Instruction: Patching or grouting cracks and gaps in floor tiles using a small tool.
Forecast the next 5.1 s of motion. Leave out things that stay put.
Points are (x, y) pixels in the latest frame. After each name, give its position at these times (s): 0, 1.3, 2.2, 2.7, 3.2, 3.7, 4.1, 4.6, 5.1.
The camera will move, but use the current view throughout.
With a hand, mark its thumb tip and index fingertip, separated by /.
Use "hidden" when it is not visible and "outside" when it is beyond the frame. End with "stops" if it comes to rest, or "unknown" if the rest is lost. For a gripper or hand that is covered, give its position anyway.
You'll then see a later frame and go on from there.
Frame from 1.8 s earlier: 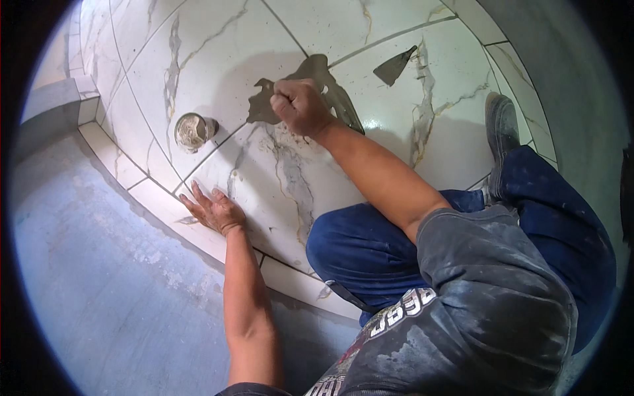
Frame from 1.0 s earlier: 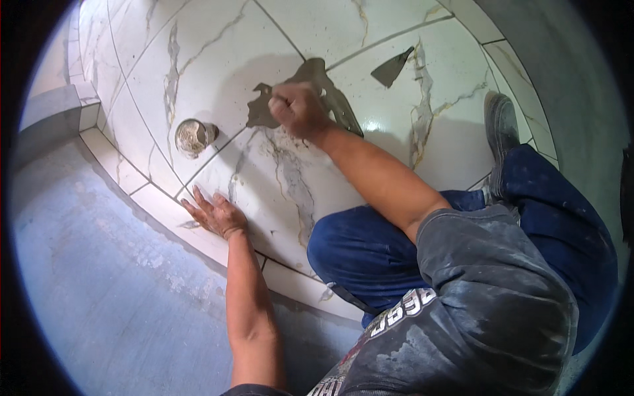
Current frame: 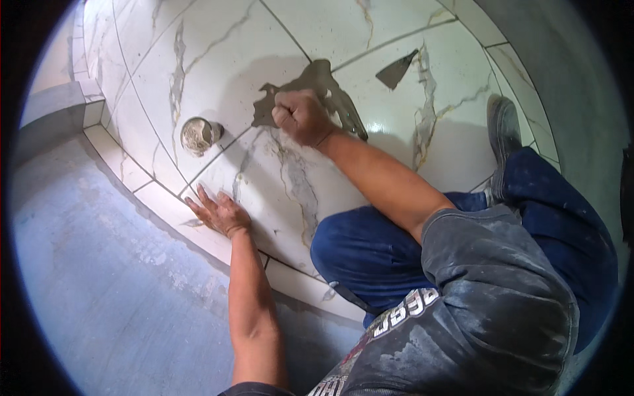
right hand: (272, 113)/(281, 119) (291, 91)/(294, 101) (293, 99)/(297, 105) (293, 100)/(301, 106) (293, 101)/(301, 108) stops

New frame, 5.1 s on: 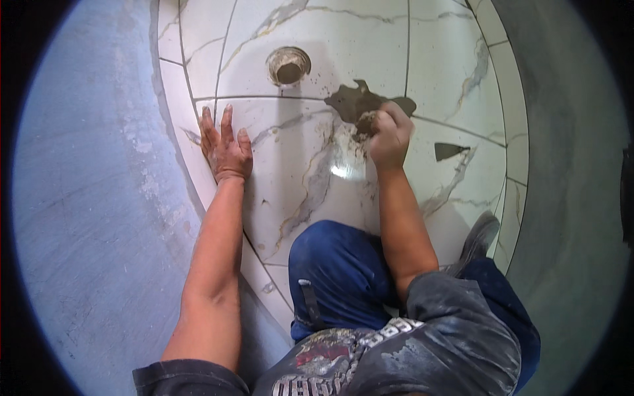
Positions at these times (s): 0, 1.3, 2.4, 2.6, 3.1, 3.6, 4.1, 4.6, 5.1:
small plastic cup of grout: (288, 66) (317, 87) (289, 80) (291, 79) (319, 87) (325, 95) stops
left hand: (240, 135)/(227, 108) (309, 95)/(318, 63) (305, 93)/(286, 69) (306, 94)/(288, 69) (307, 96)/(312, 66) (305, 100)/(320, 72) stops
right hand: (378, 117)/(378, 128) (445, 142)/(438, 154) (377, 109)/(377, 124) (377, 115)/(375, 128) (380, 116)/(377, 127) (378, 118)/(376, 131) stops

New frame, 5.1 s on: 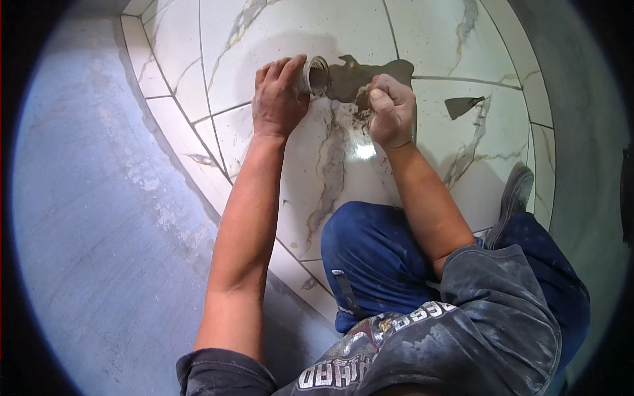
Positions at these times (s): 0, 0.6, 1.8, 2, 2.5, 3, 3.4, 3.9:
small plastic cup of grout: (313, 77) (276, 72) stops
left hand: (299, 93)/(305, 60) (294, 79)/(268, 61) unknown

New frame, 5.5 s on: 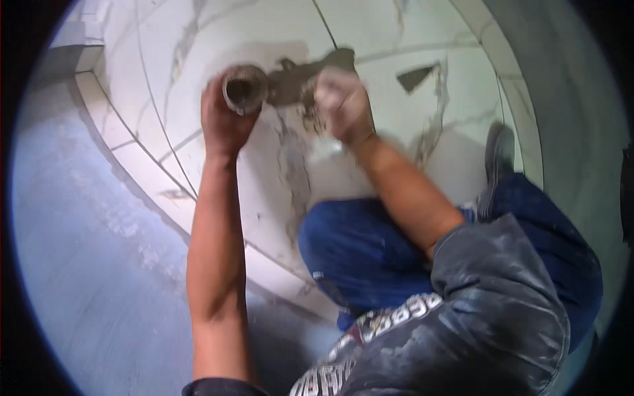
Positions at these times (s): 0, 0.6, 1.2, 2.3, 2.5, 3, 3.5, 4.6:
small plastic cup of grout: (244, 89) (351, 112) (355, 109) (208, 103) (193, 119) (239, 95) (253, 84) (200, 105)
left hand: (263, 91)/(243, 63) (335, 123)/(343, 88) (337, 120)/(350, 87) (238, 91)/(209, 88) (217, 105)/(192, 107) (246, 98)/(232, 72) (248, 101)/(244, 69) (213, 156)/(185, 147)
right hand: (329, 74)/(330, 83) (501, 83)/(501, 101) (493, 83)/(492, 99) (312, 98)/(320, 107) (294, 102)/(305, 107) (306, 86)/(317, 96) (304, 85)/(316, 96) (294, 92)/(306, 101)

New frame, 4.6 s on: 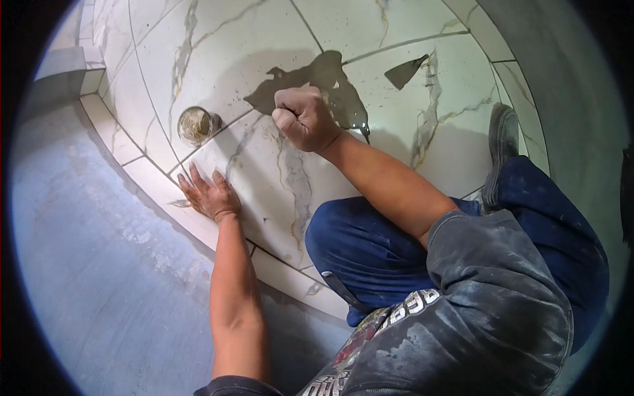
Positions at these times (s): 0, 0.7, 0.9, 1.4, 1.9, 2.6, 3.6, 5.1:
dark putty knife: (405, 72) (405, 72) (405, 72) (405, 72) (405, 72) (405, 72) (404, 71) (279, 77)
right hand: (281, 105)/(294, 111) (298, 98)/(308, 108) (298, 90)/(309, 102) (291, 80)/(299, 90) (289, 79)/(298, 89) (294, 86)/(304, 96) (424, 71)/(418, 54) (294, 51)/(294, 52)

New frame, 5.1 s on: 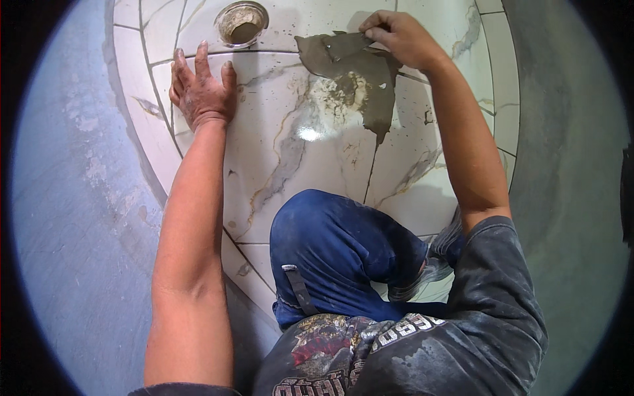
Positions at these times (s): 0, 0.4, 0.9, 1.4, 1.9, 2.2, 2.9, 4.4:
dark putty knife: (349, 44) (345, 29) (299, 100) (292, 116) stops
right hand: (368, 33)/(364, 33) (366, 14)/(364, 15) (321, 98)/(320, 92) (367, 54)/(356, 64) (360, 63)/(357, 79) (360, 66)/(356, 82) (359, 64)/(356, 80) (356, 81)/(357, 91)

